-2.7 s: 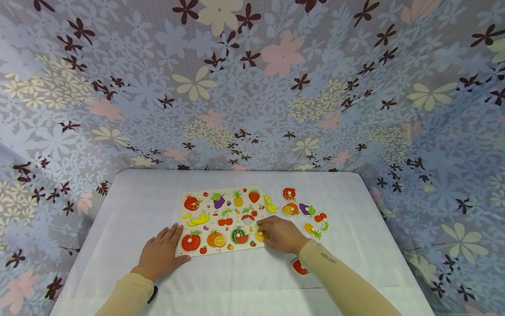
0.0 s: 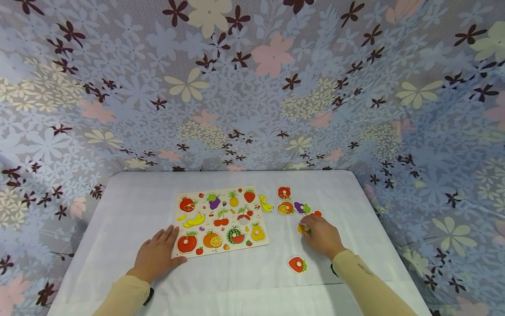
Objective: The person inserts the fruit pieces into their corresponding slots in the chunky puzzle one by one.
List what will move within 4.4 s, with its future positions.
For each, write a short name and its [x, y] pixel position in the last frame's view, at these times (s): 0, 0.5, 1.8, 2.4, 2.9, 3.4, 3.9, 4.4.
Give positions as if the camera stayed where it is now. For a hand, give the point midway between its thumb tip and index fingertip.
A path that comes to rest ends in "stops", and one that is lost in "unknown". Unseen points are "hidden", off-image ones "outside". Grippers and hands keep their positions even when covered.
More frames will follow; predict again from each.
pineapple puzzle piece: [304, 229] [303, 230] [299, 229] [295, 227] [295, 226] [295, 226] [295, 226] [276, 213]
right hand: [308, 228] [308, 233] [305, 231] [299, 231] [300, 228] [300, 229] [298, 228] [281, 214]

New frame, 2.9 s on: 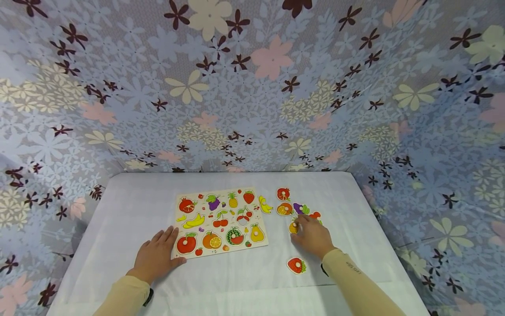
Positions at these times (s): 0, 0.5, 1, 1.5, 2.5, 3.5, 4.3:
pineapple puzzle piece: [294, 226] [295, 227] [294, 227] [275, 214] [235, 200] stops
right hand: [299, 229] [299, 230] [297, 229] [280, 215] [242, 202] [238, 203] [249, 201]

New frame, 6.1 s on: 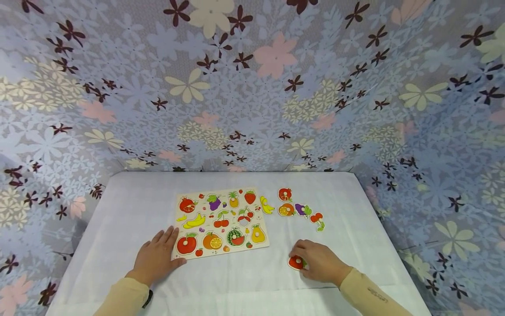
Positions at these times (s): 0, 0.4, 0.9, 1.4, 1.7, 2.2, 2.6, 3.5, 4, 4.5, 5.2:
red strawberry puzzle piece: [297, 262] [296, 257] [296, 255] [297, 254] [296, 254] [295, 250] [294, 247] [292, 244] [290, 240] [278, 223] [259, 204]
right hand: [300, 264] [299, 257] [299, 258] [299, 255] [298, 254] [298, 250] [296, 247] [295, 245] [293, 241] [282, 224] [265, 206]

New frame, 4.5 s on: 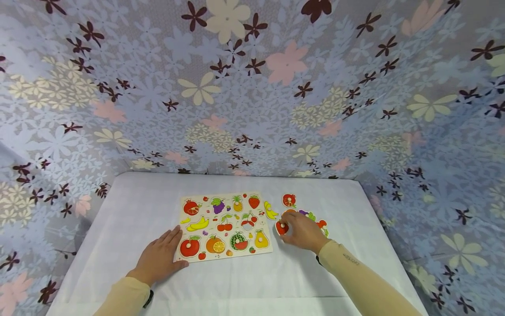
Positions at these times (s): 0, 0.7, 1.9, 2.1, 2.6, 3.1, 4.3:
red strawberry puzzle piece: [282, 228] [263, 208] [254, 201] stops
right hand: [286, 230] [269, 211] [258, 202] [259, 202] [280, 202] [302, 213] [327, 231]

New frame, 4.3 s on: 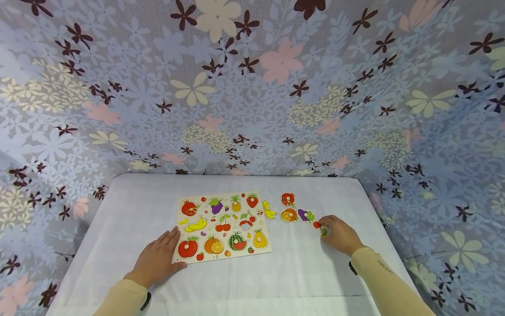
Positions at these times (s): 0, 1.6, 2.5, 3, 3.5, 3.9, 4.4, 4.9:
red cherries puzzle piece: [321, 227] [320, 227] [319, 229] [317, 228] [312, 227] [312, 230] [311, 231] [302, 229]
right hand: [326, 230] [321, 229] [325, 233] [323, 231] [318, 227] [317, 230] [315, 232] [305, 230]

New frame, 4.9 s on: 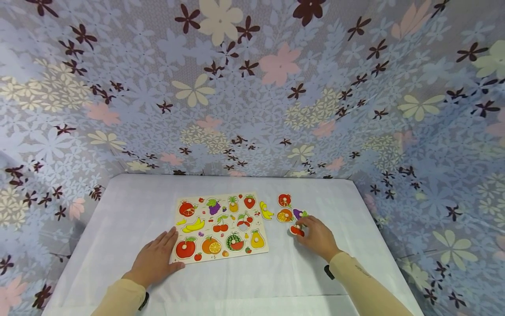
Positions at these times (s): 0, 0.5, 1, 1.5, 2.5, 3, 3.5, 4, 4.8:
red cherries puzzle piece: [298, 229] [275, 225] [241, 223] [223, 223] [220, 224] stops
right hand: [302, 230] [278, 226] [245, 225] [228, 224] [224, 225] [224, 224] [225, 224] [234, 221] [270, 223]

